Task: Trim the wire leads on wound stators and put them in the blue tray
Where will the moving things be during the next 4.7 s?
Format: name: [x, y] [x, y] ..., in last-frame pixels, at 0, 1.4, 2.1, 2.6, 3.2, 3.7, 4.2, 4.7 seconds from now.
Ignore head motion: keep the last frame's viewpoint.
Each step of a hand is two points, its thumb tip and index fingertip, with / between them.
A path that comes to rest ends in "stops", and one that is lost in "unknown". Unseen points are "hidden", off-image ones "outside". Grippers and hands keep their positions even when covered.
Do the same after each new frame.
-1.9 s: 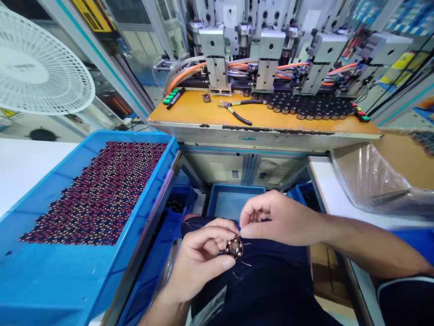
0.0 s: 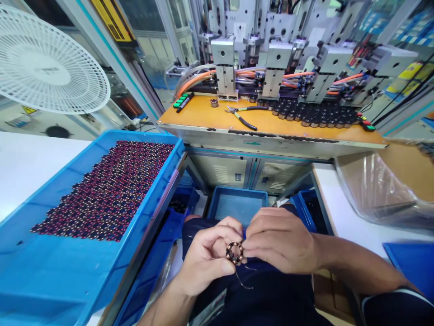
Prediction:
copper-wound stator: [235, 253] [237, 247] [234, 253] [228, 273] [223, 256] [225, 237] [236, 248] [229, 235]
left hand: [237, 274]/[242, 243] [236, 261]/[238, 242] [232, 272]/[237, 250] [203, 264]/[240, 254] [198, 311]/[194, 261] [227, 256]/[219, 243] [225, 252]/[241, 245] [230, 246]/[213, 240]
right hand: [248, 252]/[244, 256] [254, 250]/[247, 256] [249, 258]/[242, 262] [242, 272]/[243, 282] [247, 242]/[240, 246] [245, 237]/[238, 241] [244, 240]/[244, 248] [246, 224]/[246, 236]

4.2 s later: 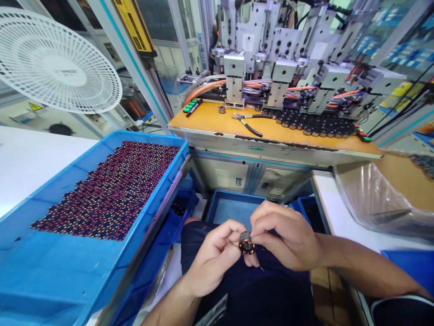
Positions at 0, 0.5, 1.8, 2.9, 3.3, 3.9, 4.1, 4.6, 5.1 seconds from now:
copper-wound stator: [247, 243] [240, 231] [250, 225] [236, 228] [231, 229] [201, 221] [210, 218] [219, 214] [220, 220]
green and black cutting pliers: [248, 121] [248, 121] [248, 121] [248, 121] [248, 121] [247, 124] [253, 130] [258, 242] [250, 244]
left hand: [237, 246]/[249, 242] [240, 242]/[224, 235] [251, 234]/[252, 217] [239, 239]/[250, 227] [228, 239]/[236, 234] [202, 231]/[203, 226] [210, 227]/[212, 222] [218, 223]/[221, 218] [220, 230]/[224, 224]
right hand: [256, 234]/[255, 243] [256, 221]/[256, 232] [256, 230]/[253, 226] [254, 230]/[253, 237] [247, 208]/[252, 215] [241, 133]/[251, 126] [257, 142]/[257, 131] [264, 268]/[249, 231] [262, 272]/[240, 233]

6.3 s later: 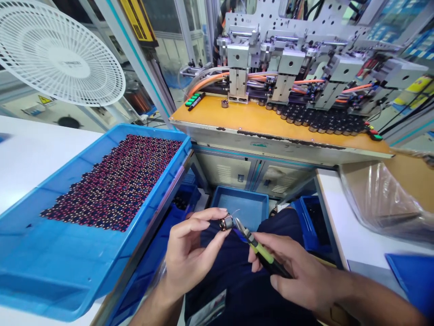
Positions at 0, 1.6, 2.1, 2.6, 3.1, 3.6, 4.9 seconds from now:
copper-wound stator: [226, 223] [192, 237] [81, 260] [119, 237] hidden hidden hidden
copper-wound stator: [224, 103] [224, 103] [224, 103] [224, 103] [224, 103] [224, 103] [225, 214]
green and black cutting pliers: [258, 248] [252, 111] [253, 112] [254, 113] [248, 116] [251, 113] [255, 114]
left hand: [223, 235]/[208, 225] [190, 241]/[193, 228] [92, 259]/[97, 248] [120, 239]/[128, 231] [115, 233]/[115, 233] [226, 106]/[219, 97] [231, 224]/[212, 194]
right hand: [272, 280]/[255, 237] [254, 125]/[252, 109] unknown

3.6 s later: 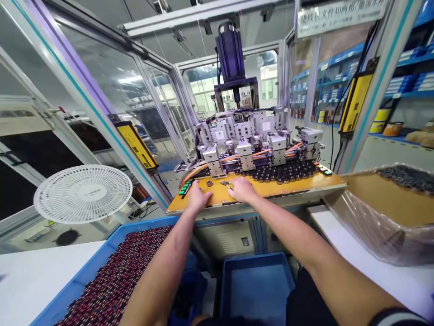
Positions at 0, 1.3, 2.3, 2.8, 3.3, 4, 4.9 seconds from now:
copper-wound stator: [210, 183] [220, 307] [230, 320] [239, 321] outside outside outside
left hand: [208, 188]/[202, 183] [226, 318]/[198, 290] outside/[203, 308] outside/[234, 315] outside/[243, 315] outside/[259, 323] outside
right hand: [228, 189]/[232, 185] outside [244, 320]/outside [249, 311]/[258, 321] [256, 313]/[267, 318] outside outside

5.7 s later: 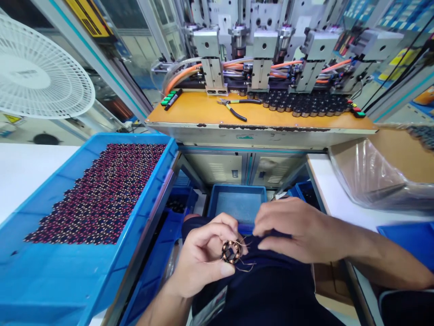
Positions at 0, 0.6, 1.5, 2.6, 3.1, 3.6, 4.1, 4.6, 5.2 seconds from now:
copper-wound stator: [231, 252] [237, 253] [242, 232] [224, 267] [221, 245] [222, 237] [228, 253] [229, 238] [229, 226]
left hand: [238, 276]/[238, 244] [240, 276]/[245, 246] [245, 255]/[243, 237] [200, 288]/[222, 250] [216, 294]/[201, 265] [226, 255]/[223, 239] [219, 249]/[240, 244] [231, 249]/[215, 238] [229, 239]/[219, 229]
right hand: [256, 245]/[255, 246] [251, 258]/[251, 255] [257, 233]/[253, 239] [236, 262]/[239, 262] [241, 237]/[239, 240] [239, 245]/[236, 248] [240, 251]/[239, 251] [242, 225]/[244, 234] [230, 244]/[229, 230]

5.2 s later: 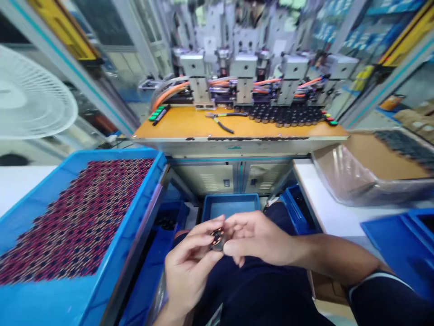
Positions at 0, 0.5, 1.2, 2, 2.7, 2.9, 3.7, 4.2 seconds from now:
copper-wound stator: [218, 239] [231, 224] [231, 233] [223, 238] [179, 236] [178, 234] [203, 229] [206, 231]
green and black cutting pliers: [220, 120] [220, 120] [220, 120] [220, 120] [217, 119] [225, 133] [242, 254] [239, 250]
right hand: [218, 258]/[219, 244] [235, 233]/[234, 222] [239, 242]/[236, 244] [236, 234]/[242, 240] [212, 128]/[221, 123] [232, 147]/[228, 133] [256, 277]/[230, 240] [253, 274]/[226, 238]

